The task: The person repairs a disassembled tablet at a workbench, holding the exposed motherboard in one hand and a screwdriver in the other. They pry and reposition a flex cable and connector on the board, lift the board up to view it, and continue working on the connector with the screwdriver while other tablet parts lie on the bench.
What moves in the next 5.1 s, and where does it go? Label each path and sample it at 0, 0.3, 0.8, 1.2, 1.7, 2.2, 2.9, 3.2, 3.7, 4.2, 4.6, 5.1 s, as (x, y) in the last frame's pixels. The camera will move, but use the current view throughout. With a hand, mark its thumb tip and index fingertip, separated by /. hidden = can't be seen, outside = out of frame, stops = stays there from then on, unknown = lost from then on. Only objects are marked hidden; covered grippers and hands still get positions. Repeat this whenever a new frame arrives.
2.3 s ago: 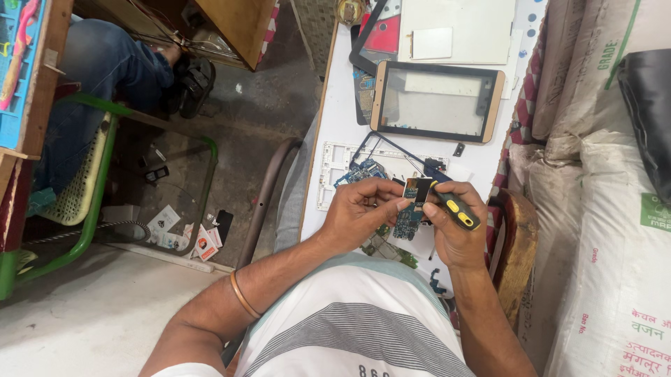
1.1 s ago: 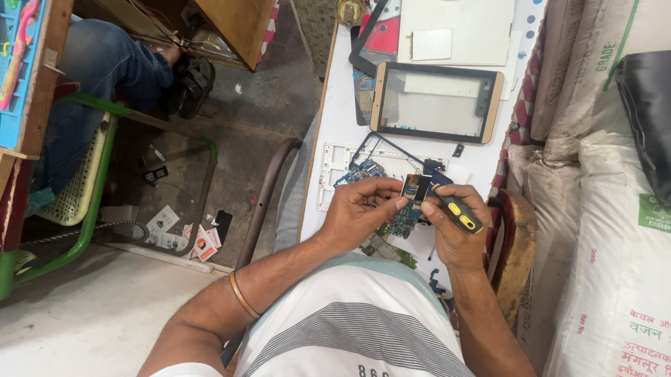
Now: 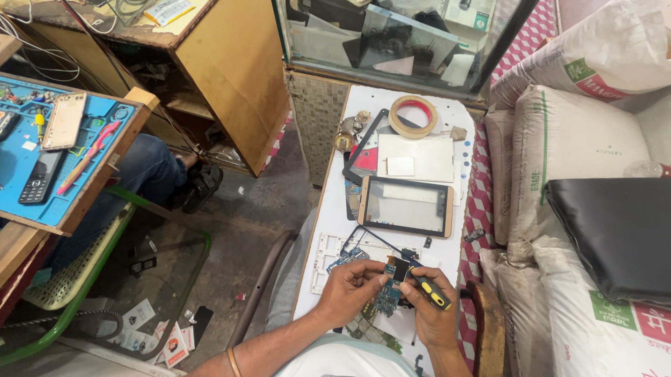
blue circuit board with small display: (392, 286) (397, 286) (398, 289) (387, 274) (374, 256) (373, 257) (378, 264) (375, 263) stops
black and yellow screwdriver: (425, 285) (428, 282) (426, 283) (428, 283) (423, 297) (427, 286) (425, 289) (431, 284) (414, 296) (417, 298) stops
left hand: (383, 281)/(386, 270) (390, 281)/(392, 275) (393, 281)/(395, 278) (378, 266)/(380, 266) (366, 250)/(368, 252) (363, 250)/(367, 253) (371, 261)/(374, 260) (368, 257)/(370, 258) (367, 256)/(368, 258) stops
right hand: (407, 287)/(414, 272) (412, 284)/(418, 269) (411, 286)/(419, 271) (416, 282)/(421, 270) (419, 296)/(415, 280) (426, 286)/(423, 273) (422, 289)/(419, 276) (429, 284)/(426, 273) (408, 296)/(407, 284) (411, 296)/(409, 284) stops

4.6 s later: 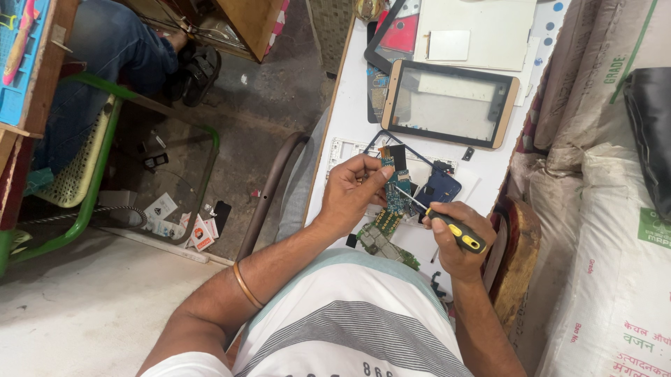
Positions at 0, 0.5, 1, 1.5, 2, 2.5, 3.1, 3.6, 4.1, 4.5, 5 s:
blue circuit board with small display: (396, 179) (395, 177) (392, 174) (387, 168) (389, 169) (388, 169) (388, 171) (389, 171) (391, 174) (389, 171) (387, 168)
black and yellow screwdriver: (443, 221) (448, 221) (451, 219) (433, 228) (449, 218) (449, 217) (454, 215) (454, 215) (447, 213) (442, 210) (438, 209)
left hand: (388, 171)/(389, 175) (385, 169)/(388, 173) (382, 167)/(385, 169) (377, 161)/(378, 163) (378, 162)/(383, 163) (377, 163)/(381, 163) (378, 163)/(382, 164) (379, 163)/(383, 164) (383, 166)/(386, 166) (381, 164)/(384, 164) (379, 161)/(382, 162)

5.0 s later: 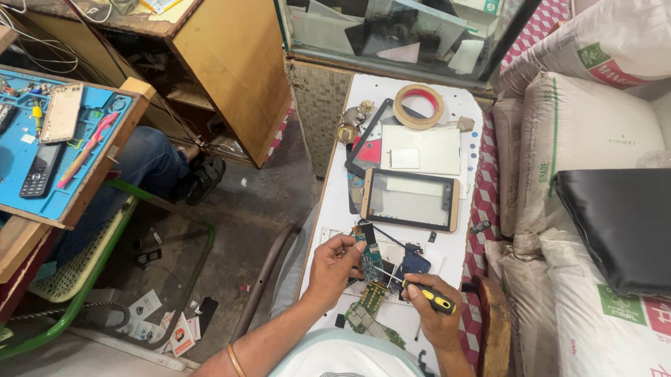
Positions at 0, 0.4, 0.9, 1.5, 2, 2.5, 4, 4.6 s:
blue circuit board with small display: (369, 252) (371, 250) (395, 283) (399, 286) (402, 291) (401, 297) (390, 296) (392, 296)
black and yellow screwdriver: (417, 289) (431, 285) (424, 281) (428, 279) (427, 279) (422, 283) (416, 283) (423, 281)
left hand: (362, 246)/(364, 247) (360, 244)/(362, 245) (389, 273)/(394, 274) (392, 283)/(393, 281) (392, 291)/(390, 289) (393, 302)/(387, 299) (389, 291)/(376, 280) (387, 295)/(376, 278)
right hand: (413, 289)/(410, 278) (426, 284)/(421, 271) (408, 284)/(414, 266) (413, 282)/(420, 264) (414, 284)/(419, 268) (410, 289)/(416, 273) (403, 290)/(407, 273) (402, 291)/(412, 271)

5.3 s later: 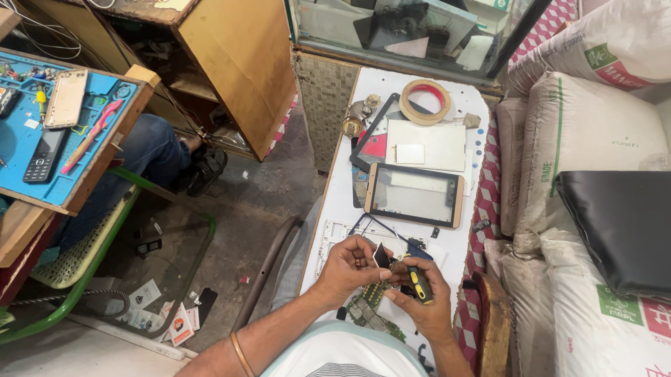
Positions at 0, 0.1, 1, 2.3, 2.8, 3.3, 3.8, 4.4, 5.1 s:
blue circuit board with small display: (385, 268) (385, 268) (387, 269) (386, 264) (385, 263) (385, 263) (391, 267) (395, 276) (405, 279)
black and yellow screwdriver: (414, 275) (413, 274) (406, 280) (406, 279) (403, 278) (399, 278) (426, 272) (425, 273) (434, 271)
left hand: (384, 273)/(372, 259) (384, 273)/(372, 258) (385, 278)/(373, 261) (383, 266)/(372, 257) (384, 267)/(371, 255) (384, 270)/(377, 262) (385, 262)/(381, 259) (390, 267)/(386, 261) (393, 272)/(396, 262)
right hand: (390, 293)/(405, 262) (389, 292)/(404, 263) (389, 294)/(398, 265) (386, 293)/(397, 264) (381, 290)/(394, 263) (381, 291)/(394, 262) (409, 275)/(417, 258) (406, 280)/(416, 261) (417, 275)/(426, 260)

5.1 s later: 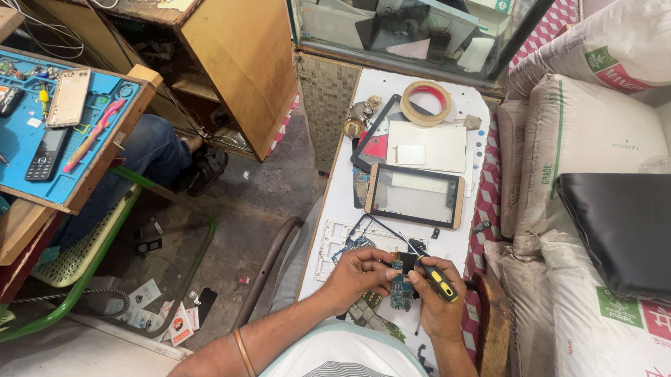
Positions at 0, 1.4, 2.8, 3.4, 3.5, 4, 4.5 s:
left hand: (391, 274)/(394, 264) (390, 269)/(393, 271) (389, 269)/(393, 263) (397, 292)/(397, 265) stops
right hand: (415, 277)/(424, 262) (418, 275)/(423, 262) (407, 280)/(415, 263) (404, 282)/(412, 263) (404, 281)/(413, 262) (407, 281)/(418, 257) (400, 284)/(417, 255)

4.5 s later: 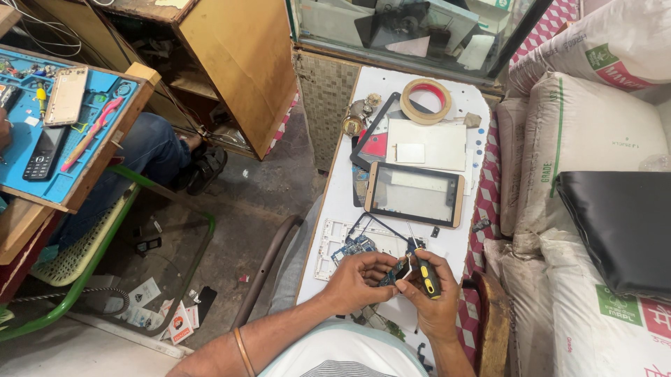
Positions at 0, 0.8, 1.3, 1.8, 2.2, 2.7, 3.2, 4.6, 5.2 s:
black and yellow screwdriver: (424, 267) (414, 276) (422, 276) (428, 270) (427, 271) (425, 271) (422, 274) (415, 278) (416, 277)
left hand: (393, 292)/(397, 266) (393, 282)/(391, 257) (398, 288)/(393, 257) (388, 269)/(393, 261) (390, 274)/(394, 271) (386, 268)/(389, 267) (387, 269)/(389, 267) (380, 265)/(385, 257) (381, 266)/(386, 259)
right hand: (401, 284)/(418, 255) (397, 281)/(406, 266) (405, 276)/(414, 265) (414, 271)/(420, 258) (412, 272)/(417, 259) (413, 271)/(415, 258) (409, 273)/(409, 264) (401, 278)/(403, 268) (402, 278)/(404, 268)

